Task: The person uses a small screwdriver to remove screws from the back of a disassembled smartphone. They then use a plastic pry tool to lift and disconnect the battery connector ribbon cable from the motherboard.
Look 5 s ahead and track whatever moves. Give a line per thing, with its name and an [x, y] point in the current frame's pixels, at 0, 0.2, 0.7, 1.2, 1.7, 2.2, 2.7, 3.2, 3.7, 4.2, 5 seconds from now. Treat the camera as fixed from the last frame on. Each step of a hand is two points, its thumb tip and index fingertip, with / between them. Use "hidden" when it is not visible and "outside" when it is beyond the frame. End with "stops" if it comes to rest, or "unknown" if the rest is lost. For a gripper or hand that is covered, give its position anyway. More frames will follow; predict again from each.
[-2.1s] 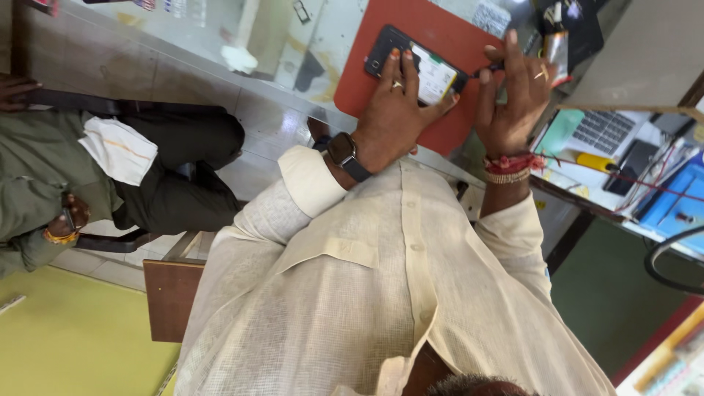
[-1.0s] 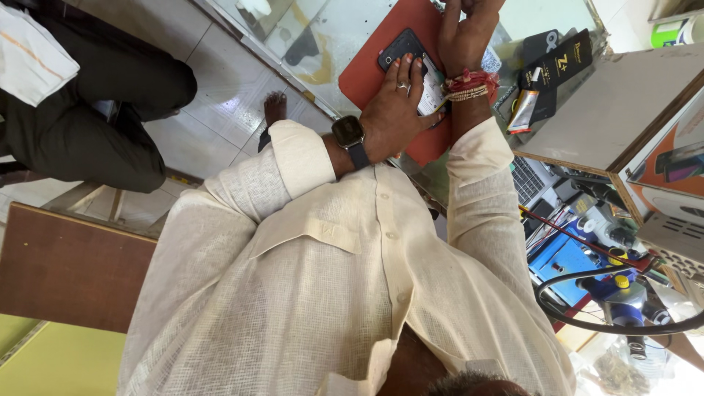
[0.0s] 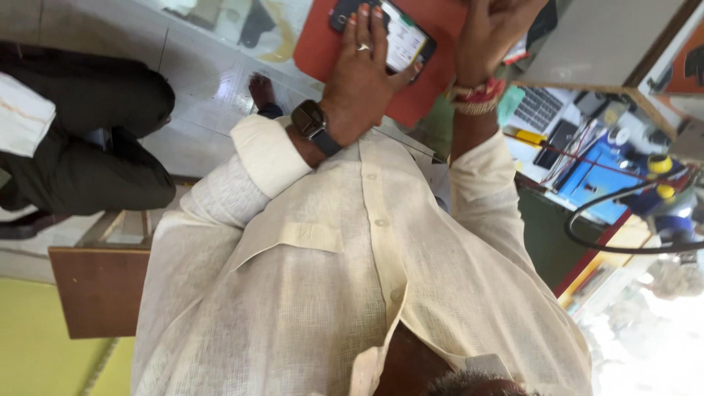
small blue and black screwdriver: hidden [488, 42] [472, 46] [467, 45] [477, 52] [486, 75] [454, 107] [486, 76] [482, 75] [486, 75] [472, 56]
right hand: outside [470, 39]/[533, 21] [456, 44]/[521, 28] [456, 40]/[524, 27] [463, 49]/[524, 38] [466, 70]/[529, 60] [438, 89]/[450, 88] [467, 70]/[533, 66] [464, 69]/[525, 63] [470, 70]/[533, 65] [454, 54]/[515, 46]

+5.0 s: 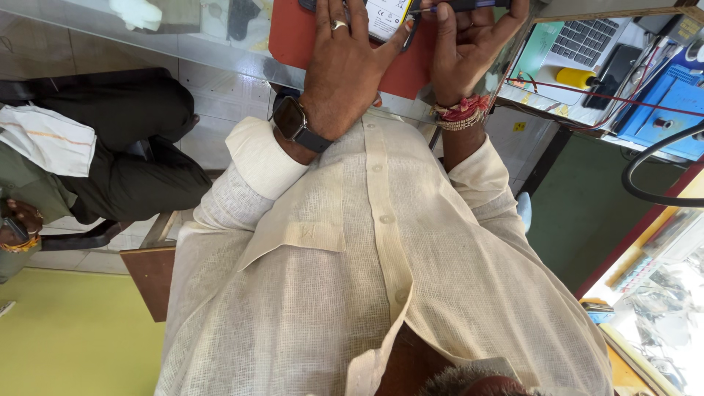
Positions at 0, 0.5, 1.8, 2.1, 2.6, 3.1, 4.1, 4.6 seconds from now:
small blue and black screwdriver: [464, 4] [465, 5] [429, 12] [435, 7] [438, 4] outside hidden hidden
left hand: [374, 70]/[408, 17] [374, 73]/[408, 19] [372, 66]/[409, 12] [377, 66]/[404, 16] [373, 84]/[402, 20] [374, 90]/[404, 18] [356, 100]/[378, 28] [349, 96]/[355, 20]
right hand: [443, 6]/outside [442, 7]/outside [416, 11]/outside [422, 9]/outside [419, 3]/outside outside [402, 4]/outside [379, 8]/outside

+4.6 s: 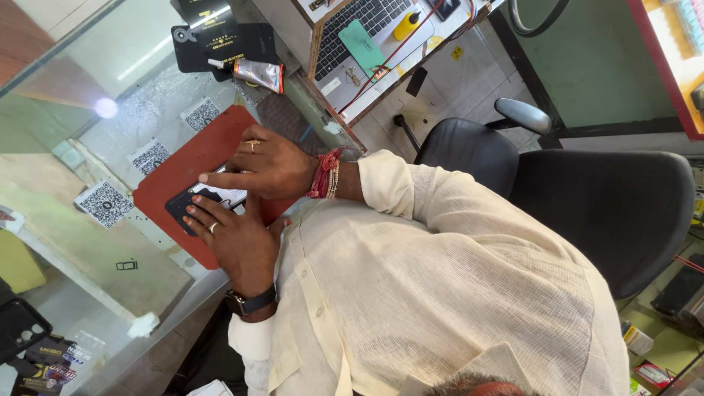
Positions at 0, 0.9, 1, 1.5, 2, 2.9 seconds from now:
small blue and black screwdriver: hidden hidden [270, 265] [100, 216] [125, 173] [151, 128]
left hand: [284, 217]/[242, 183] [275, 214]/[230, 179] [262, 204]/[217, 171] [248, 197]/[234, 167] [246, 198]/[240, 168] [248, 192]/[241, 172]
right hand: [233, 178]/[199, 174] [208, 185]/[176, 176] [226, 270]/[209, 260] [111, 224]/[72, 212] [161, 144]/[152, 146] [163, 146]/[163, 130]

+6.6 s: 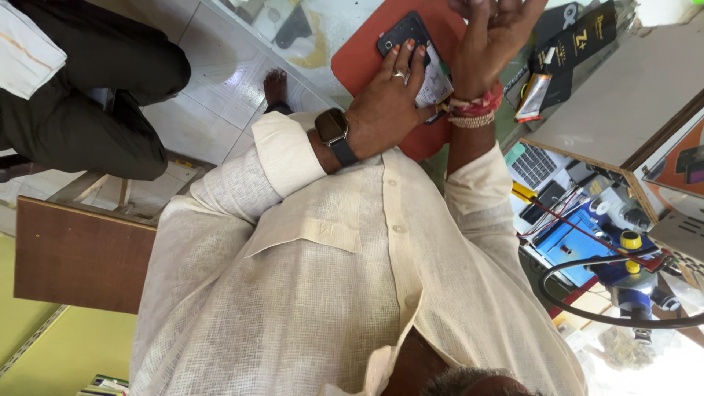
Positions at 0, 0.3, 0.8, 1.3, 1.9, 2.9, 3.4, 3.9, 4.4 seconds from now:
small blue and black screwdriver: hidden hidden hidden hidden hidden hidden [454, 12] [445, 9] [436, 5]
right hand: outside [473, 6]/outside [465, 6]/outside [466, 8]/outside [461, 17]/outside [442, 15]/outside [440, 2]/outside unknown

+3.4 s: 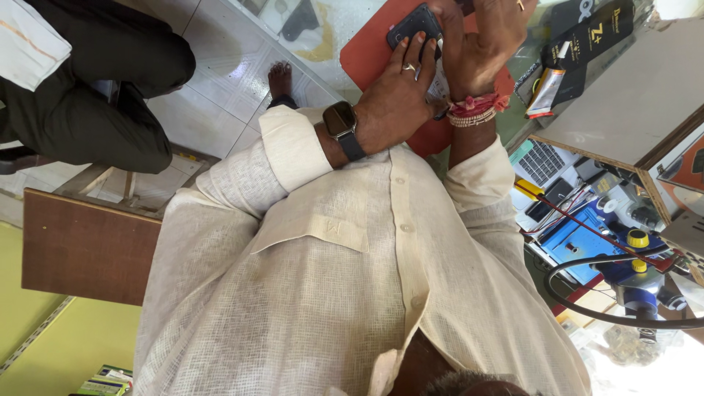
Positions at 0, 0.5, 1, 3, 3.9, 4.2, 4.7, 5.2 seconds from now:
small blue and black screwdriver: [466, 7] [457, 3] outside hidden [441, 7] [438, 5] [435, 6] [431, 10]
left hand: [432, 111]/[436, 95] [431, 110]/[437, 97] [433, 111]/[437, 98] [428, 107]/[446, 93] [422, 110]/[433, 102] [421, 111]/[433, 104] stops

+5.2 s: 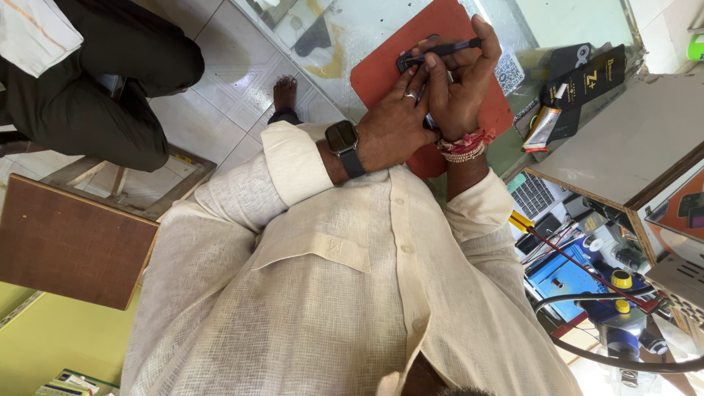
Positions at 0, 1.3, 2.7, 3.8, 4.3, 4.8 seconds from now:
small blue and black screwdriver: [444, 49] [431, 51] hidden [554, 12] hidden hidden
left hand: [422, 141]/[433, 139] [425, 134]/[428, 128] [422, 158]/[444, 131] [451, 178]/[493, 134] [453, 173]/[492, 115] [448, 167]/[478, 112]
right hand: [432, 55]/[477, 19] [426, 57]/[441, 21] [435, 75]/[448, 52] [538, 18]/outside outside outside

